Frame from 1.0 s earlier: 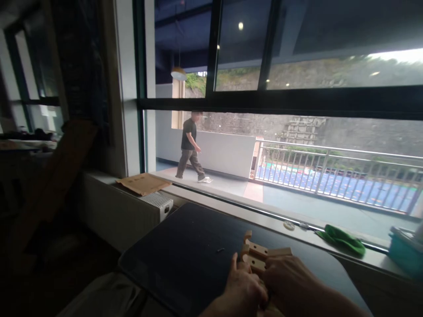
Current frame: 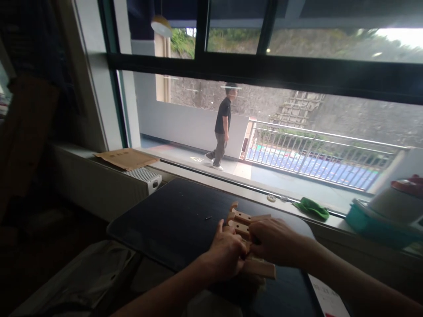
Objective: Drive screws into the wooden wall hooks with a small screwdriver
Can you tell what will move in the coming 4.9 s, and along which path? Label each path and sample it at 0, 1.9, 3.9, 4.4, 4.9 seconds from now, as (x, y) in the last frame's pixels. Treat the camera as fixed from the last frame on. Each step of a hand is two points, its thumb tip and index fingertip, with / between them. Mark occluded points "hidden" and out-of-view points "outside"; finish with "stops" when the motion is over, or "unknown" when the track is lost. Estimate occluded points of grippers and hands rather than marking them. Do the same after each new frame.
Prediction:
left hand: (244, 264)/(245, 265) (244, 243)/(243, 250) (243, 257)/(252, 250) (248, 258)/(249, 254) (247, 261)/(246, 264)

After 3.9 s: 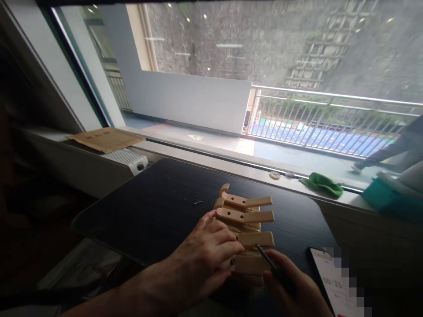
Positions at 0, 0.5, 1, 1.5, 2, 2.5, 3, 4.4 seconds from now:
small black-handled screwdriver: hidden (272, 264) (269, 265) (267, 276) (256, 270) (246, 269) hidden (238, 262)
left hand: (228, 267)/(242, 257) (234, 272)/(237, 264) (236, 269)/(234, 271) (237, 270)/(236, 270) (234, 271)/(232, 272) (233, 270)/(232, 270) (231, 268)/(232, 271) (237, 270)/(232, 273)

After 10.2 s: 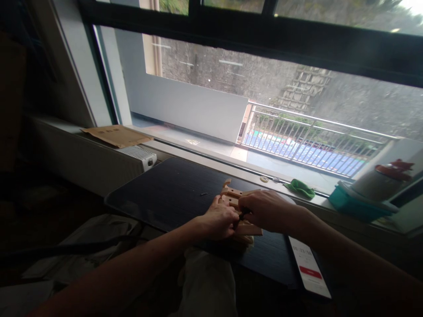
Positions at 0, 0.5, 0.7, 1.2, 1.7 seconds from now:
small black-handled screwdriver: (243, 214) (241, 214) (249, 215) (265, 218) (262, 230)
right hand: (248, 215)/(246, 219) (243, 215)/(246, 219) (243, 217)/(247, 222) (267, 221)/(266, 221) (257, 235)/(253, 226)

